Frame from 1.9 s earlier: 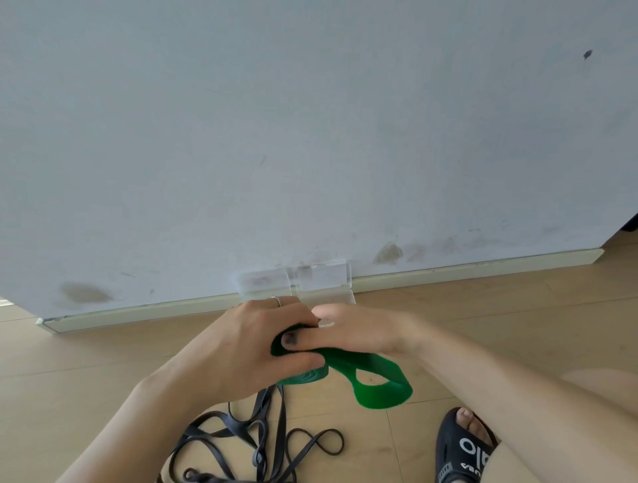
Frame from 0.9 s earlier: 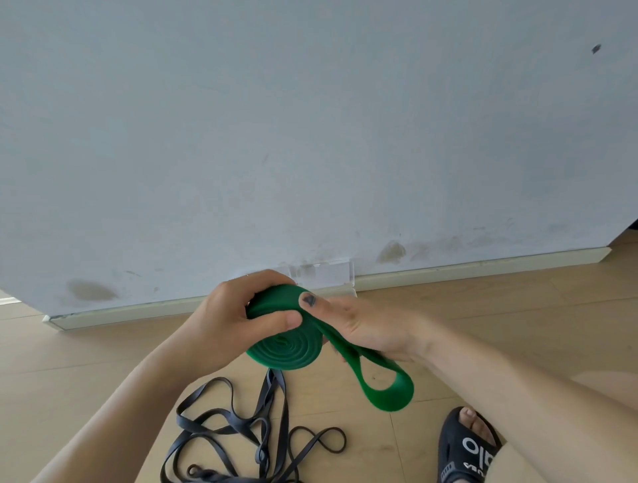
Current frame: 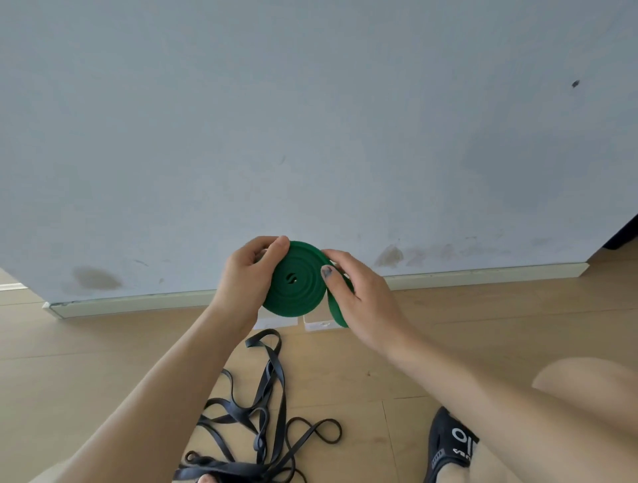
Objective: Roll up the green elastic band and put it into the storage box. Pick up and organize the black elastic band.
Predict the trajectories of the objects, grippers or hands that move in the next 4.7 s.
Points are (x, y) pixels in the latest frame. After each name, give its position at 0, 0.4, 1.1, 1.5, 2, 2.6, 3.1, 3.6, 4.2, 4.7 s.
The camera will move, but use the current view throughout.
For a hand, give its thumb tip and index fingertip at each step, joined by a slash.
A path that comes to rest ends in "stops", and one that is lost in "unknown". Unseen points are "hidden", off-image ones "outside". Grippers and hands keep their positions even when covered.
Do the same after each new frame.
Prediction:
green elastic band: (296, 279) (308, 292) (334, 302) (329, 306) stops
black elastic band: (239, 413) (239, 413) (239, 413) (239, 413) (239, 413) (239, 413) (263, 366) (248, 291) (308, 292) (341, 242)
left hand: (283, 238)/(293, 248) (282, 263)/(297, 273) (322, 298)/(311, 294) (327, 307)/(320, 298) (325, 311)/(319, 303) (301, 307)/(303, 305) (265, 394)/(268, 387) (281, 331)/(283, 332) (310, 262)/(303, 250) (314, 254)/(287, 256)
right hand: (326, 265)/(315, 253) (327, 279)/(335, 277) (347, 292)/(344, 296) (338, 295)/(343, 298) (334, 311)/(340, 312) (326, 314)/(325, 308) (272, 393)/(277, 391) (273, 321)/(275, 323) (317, 246)/(325, 252) (349, 222)/(352, 226)

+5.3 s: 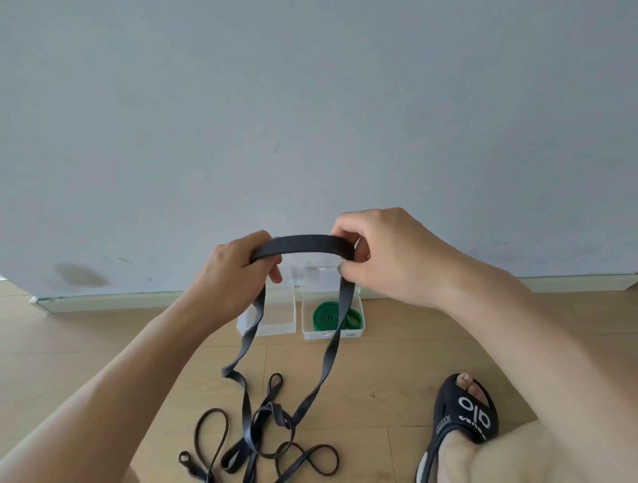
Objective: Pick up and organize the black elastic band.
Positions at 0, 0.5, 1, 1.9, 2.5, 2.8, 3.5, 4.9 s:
black elastic band: (299, 244) (313, 238) (338, 302) (293, 312) (325, 334) (331, 343) (279, 363) (306, 357)
left hand: (269, 251)/(277, 266) (284, 254)/(257, 257) (311, 276)/(294, 282) (319, 316)/(301, 331) (297, 255)/(304, 238) (304, 254)/(317, 228) (297, 246)/(278, 268) (350, 324)/(318, 308)
right hand: (344, 263)/(339, 259) (379, 220)/(372, 204) (331, 240)/(344, 236) (391, 194)/(390, 205) (349, 252)/(346, 251) (337, 250)/(344, 268) (331, 274)/(327, 282) (337, 191)/(370, 222)

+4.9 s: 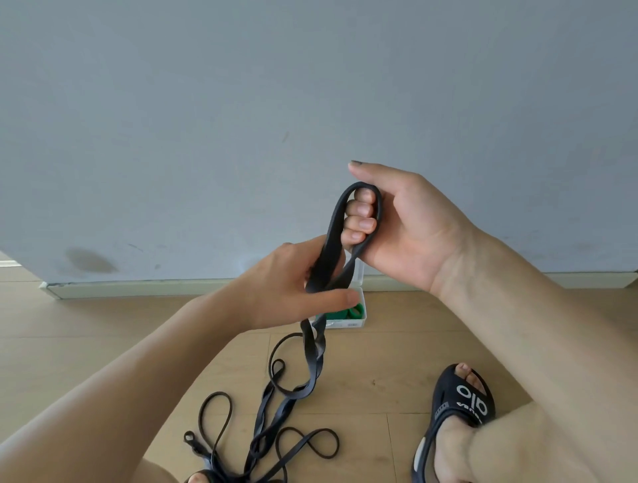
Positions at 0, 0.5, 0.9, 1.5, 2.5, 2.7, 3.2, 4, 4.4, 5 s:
black elastic band: (317, 319) (295, 322) (270, 343) (275, 328) (332, 292) (339, 287) (321, 286) (301, 322) (317, 264) (311, 267)
left hand: (357, 294)/(326, 281) (327, 260)/(333, 273) (332, 287)/(320, 318) (321, 286)/(302, 288) (341, 298)/(331, 278) (332, 278)/(326, 285) (343, 301)/(328, 293) (333, 308)/(327, 307) (318, 274)/(287, 294) (298, 262)/(274, 289)
right hand: (347, 169)/(378, 197) (360, 183)/(375, 194) (299, 256)/(313, 279) (336, 217)/(382, 244) (329, 227)/(367, 263) (330, 228)/(386, 248) (342, 249)/(390, 270) (317, 272)/(354, 295) (356, 229)/(392, 249) (389, 257)/(408, 291)

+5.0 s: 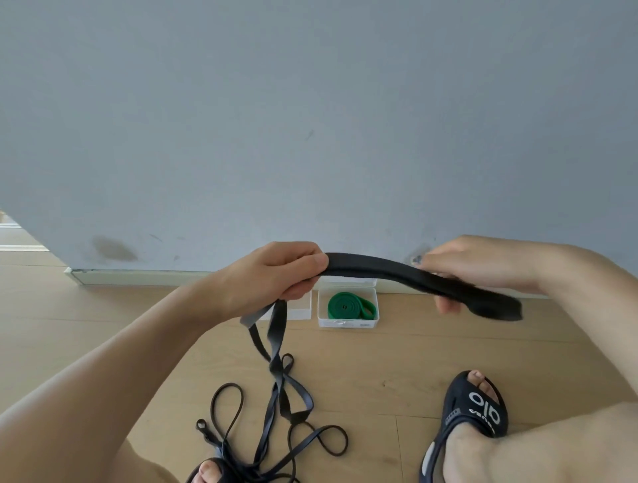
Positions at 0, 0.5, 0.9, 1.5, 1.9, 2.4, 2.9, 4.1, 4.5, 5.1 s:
black elastic band: (334, 265) (326, 329) (314, 283) (330, 277) (337, 270) (347, 278) (332, 289) (331, 293) (337, 288) (359, 276)
left hand: (322, 259)/(298, 285) (347, 276)/(318, 307) (325, 270)/(304, 303) (328, 255)/(309, 297) (313, 261)/(286, 299) (309, 262)/(274, 295) (331, 266)/(303, 310) (333, 264)/(323, 306) (326, 280)/(314, 308) (326, 284)/(316, 302)
right hand: (411, 259)/(429, 294) (324, 254)/(339, 278) (340, 244)/(372, 264) (329, 248)/(339, 293) (364, 251)/(406, 269) (380, 263)/(405, 299) (332, 261)/(364, 291) (331, 265)/(364, 300) (359, 252)/(396, 281) (362, 249)/(396, 276)

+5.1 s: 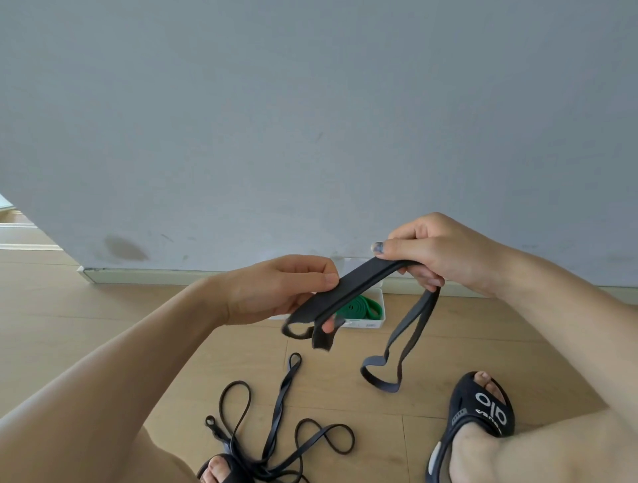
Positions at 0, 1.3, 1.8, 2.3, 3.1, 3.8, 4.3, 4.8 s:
black elastic band: (369, 274) (368, 247) (387, 236) (393, 220) (397, 215) (432, 279) (421, 207) (440, 259)
left hand: (337, 281)/(327, 299) (326, 267)/(324, 292) (352, 276)/(341, 268) (339, 266)/(331, 272) (313, 244)/(329, 250) (330, 280)/(355, 258) (314, 267)/(328, 258) (344, 228)/(352, 263)
right hand: (373, 248)/(405, 274) (376, 214)/(400, 244) (379, 216)/(402, 247) (391, 197)/(410, 225) (406, 195)/(415, 229) (363, 228)/(366, 246) (403, 197)/(418, 214) (380, 204)/(385, 225)

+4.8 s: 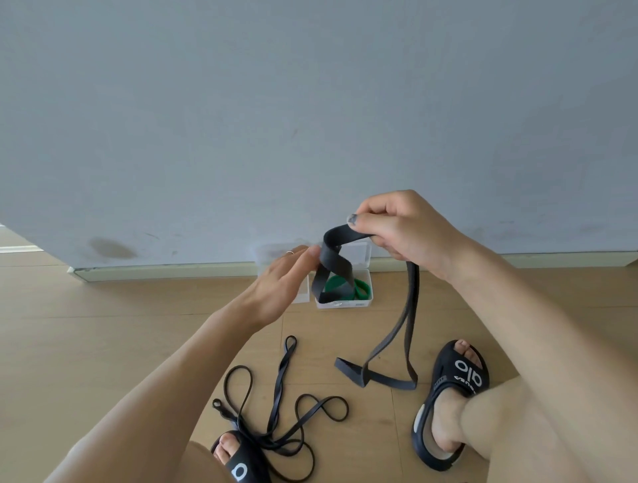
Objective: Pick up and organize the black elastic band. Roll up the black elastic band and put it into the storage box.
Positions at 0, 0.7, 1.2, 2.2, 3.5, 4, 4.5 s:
black elastic band: (411, 271) (414, 268) (389, 215) (389, 215) (350, 321) stops
left hand: (321, 243)/(332, 271) (314, 267)/(315, 277) (295, 278)/(310, 290) (240, 244)/(250, 258) (334, 268)/(329, 262) (330, 262)/(322, 257) (317, 258)/(312, 248)
right hand: (354, 219)/(360, 239) (357, 214)/(362, 232) (401, 193)/(404, 209) (419, 208)/(429, 211) (311, 258)/(330, 245) (320, 247)/(338, 239) (318, 243)/(326, 240)

